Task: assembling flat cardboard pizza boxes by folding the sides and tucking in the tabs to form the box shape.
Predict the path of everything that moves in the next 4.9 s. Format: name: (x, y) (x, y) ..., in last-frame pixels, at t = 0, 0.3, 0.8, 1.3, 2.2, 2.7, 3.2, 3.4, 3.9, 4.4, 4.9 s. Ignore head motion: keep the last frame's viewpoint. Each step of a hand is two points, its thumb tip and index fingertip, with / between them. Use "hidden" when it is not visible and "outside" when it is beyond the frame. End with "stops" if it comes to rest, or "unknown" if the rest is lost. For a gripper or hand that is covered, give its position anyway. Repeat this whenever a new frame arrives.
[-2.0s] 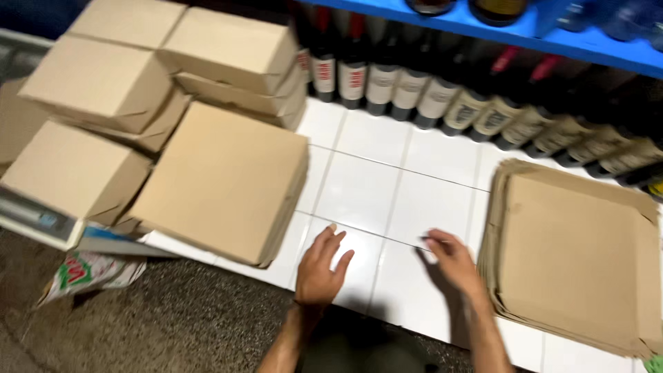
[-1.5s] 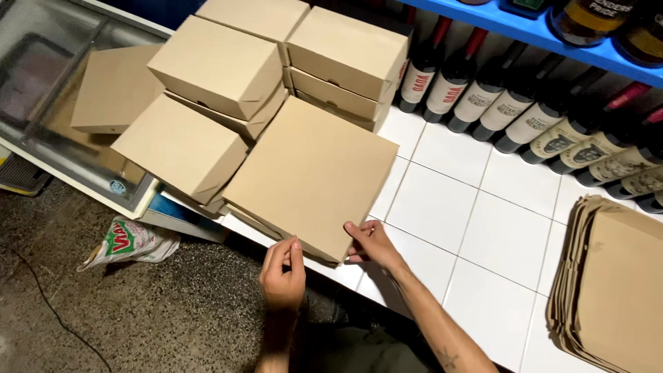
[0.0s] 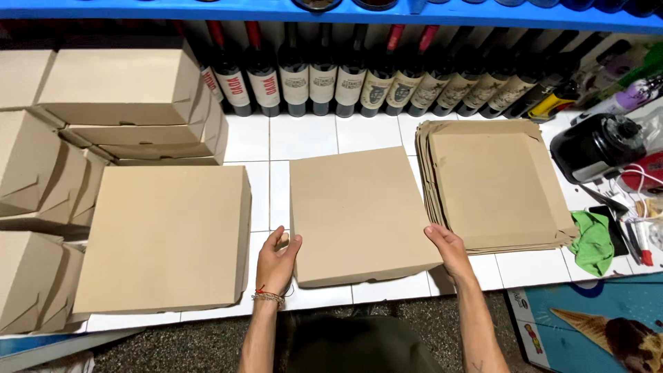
brown cardboard pizza box lid: (358, 214) (355, 214) (352, 206) (351, 205) (346, 204) (345, 206) (343, 203) (341, 200) (347, 199) (352, 190) (353, 186)
left hand: (299, 236)/(280, 229) (304, 229)/(292, 235) (295, 221)/(286, 225) (261, 191)/(272, 180) (279, 257)/(287, 248) (296, 270)/(294, 266) (287, 269)/(287, 264) (274, 260)/(279, 251) (391, 273)/(385, 260) (411, 263)/(405, 263) (408, 258)/(404, 260)
right hand: (432, 230)/(432, 225) (425, 229)/(423, 225) (425, 224)/(422, 220) (454, 192)/(438, 177) (353, 234)/(354, 223) (306, 269)/(308, 265) (310, 263)/(312, 261) (314, 266)/(309, 252) (425, 259)/(417, 248) (409, 238)/(410, 237) (403, 246)/(401, 237)

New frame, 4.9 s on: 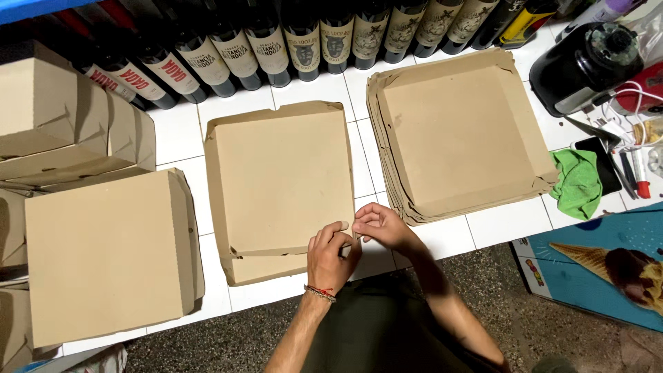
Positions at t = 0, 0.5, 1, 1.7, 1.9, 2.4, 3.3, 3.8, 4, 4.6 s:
brown cardboard pizza box lid: (281, 179) (268, 184) (258, 188) (287, 171) (303, 166) (275, 184) (258, 205) (278, 196) (296, 185) (281, 191)
left hand: (357, 244)/(351, 248) (339, 244)/(332, 234) (331, 259)/(334, 257) (268, 275)/(271, 279) (226, 267)/(226, 245) (250, 251)/(249, 246) (232, 288)/(242, 283) (247, 291)/(256, 280) (251, 281)/(256, 274) (238, 282)/(246, 263)
right hand: (356, 228)/(356, 217) (343, 226)/(347, 214) (344, 213)/(341, 209) (333, 223)/(342, 213) (301, 243)/(306, 223) (347, 249)/(319, 244) (313, 244)/(324, 235) (306, 252)/(306, 250) (313, 251)/(322, 231) (284, 264)/(286, 259)

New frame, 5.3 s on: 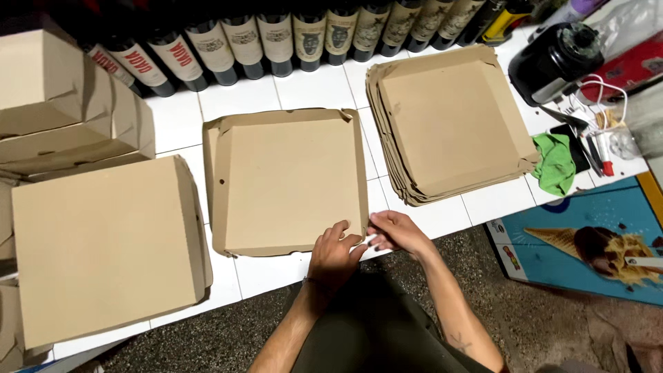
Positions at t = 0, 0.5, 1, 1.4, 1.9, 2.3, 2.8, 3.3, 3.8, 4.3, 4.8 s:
brown cardboard pizza box lid: (291, 182) (288, 180) (284, 179) (284, 182) (317, 169) (399, 150) (474, 91) (456, 121) stops
left hand: (367, 249)/(359, 242) (366, 236)/(353, 240) (361, 233)/(356, 236) (358, 248)/(357, 247) (258, 242)/(232, 221) (327, 227)/(319, 201) (445, 171)/(418, 138) (434, 165)/(423, 147) (446, 140)/(427, 119) (444, 141)/(424, 120) (371, 193)/(370, 184)
right hand: (371, 216)/(370, 221) (360, 216)/(360, 221) (350, 211)/(353, 220) (345, 221)/(353, 212) (389, 223)/(401, 199) (471, 210)/(472, 194) (541, 131)/(542, 126) (519, 145)/(518, 147) (512, 133)/(531, 113) (477, 124)/(493, 111) (490, 131)/(488, 132)

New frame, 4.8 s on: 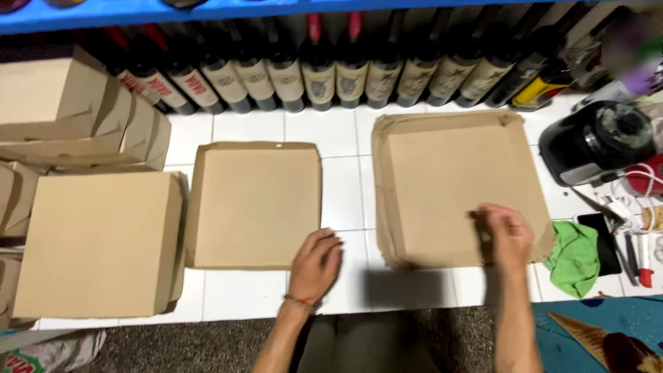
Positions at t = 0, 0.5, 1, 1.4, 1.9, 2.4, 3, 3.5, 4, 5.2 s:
brown cardboard pizza box base: (255, 206) (259, 204) (268, 209) (289, 207) (294, 205) (286, 203) (284, 196) (288, 206) (277, 211) (282, 210)
left hand: (339, 249)/(341, 240) (300, 266)/(296, 270) (289, 272)/(285, 270) (237, 285)/(241, 275) (256, 272)/(251, 270) (262, 273)/(257, 271) (250, 314)/(259, 311) (211, 283)/(221, 269) (270, 294)/(265, 290) (204, 287)/(223, 272)
right hand: (487, 210)/(484, 211) (307, 276)/(308, 272) (328, 261)/(329, 261) (295, 265)/(292, 254) (261, 301)/(266, 291) (263, 301)/(268, 298) (312, 249)/(309, 246) (273, 276)/(269, 275) (304, 276)/(298, 269) (255, 297)/(252, 292)

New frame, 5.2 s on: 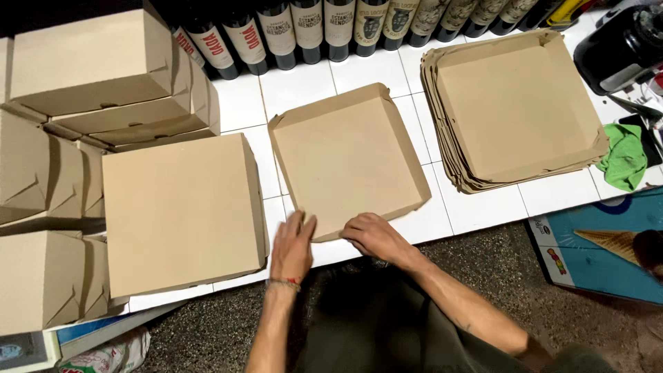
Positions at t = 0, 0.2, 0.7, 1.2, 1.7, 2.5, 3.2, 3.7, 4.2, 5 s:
brown cardboard pizza box base: (348, 161) (351, 167) (345, 156) (347, 158) (350, 157) (345, 168) (346, 166) (374, 147) (535, 85) (528, 100)
left hand: (304, 236)/(317, 221) (311, 243)/(312, 236) (359, 229)/(352, 228) (369, 229)/(362, 228) (380, 244)/(384, 240) (305, 236)/(316, 229) (338, 241)/(344, 234) (353, 245)/(357, 229) (393, 213)/(401, 203) (529, 148)/(507, 132)
right hand: (349, 241)/(344, 237) (361, 238)/(356, 235) (375, 233)/(376, 228) (378, 246)/(383, 242) (413, 231)/(407, 223) (397, 219)/(388, 213) (383, 219)/(400, 237) (419, 185)/(422, 168) (533, 158)/(541, 150) (553, 152)/(532, 182)

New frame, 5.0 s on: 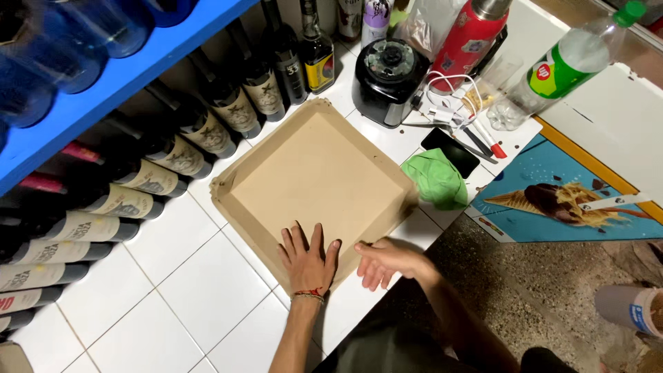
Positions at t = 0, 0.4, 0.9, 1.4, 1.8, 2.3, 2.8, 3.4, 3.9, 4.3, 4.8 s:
brown cardboard pizza box lid: outside outside outside outside outside outside outside outside (184, 352) (167, 361) outside
left hand: (339, 242)/(319, 226) (346, 250)/(317, 223) (342, 257)/(308, 229) (339, 258)/(310, 231) (244, 344)/(240, 328) outside outside outside outside outside outside
right hand: (355, 242)/(359, 274) (355, 202)/(360, 174) (310, 176)/(320, 142) (295, 166)/(303, 139) (301, 267)/(299, 257) outside outside outside (258, 347)/(275, 306) (254, 350)/(268, 308) outside/(201, 365)

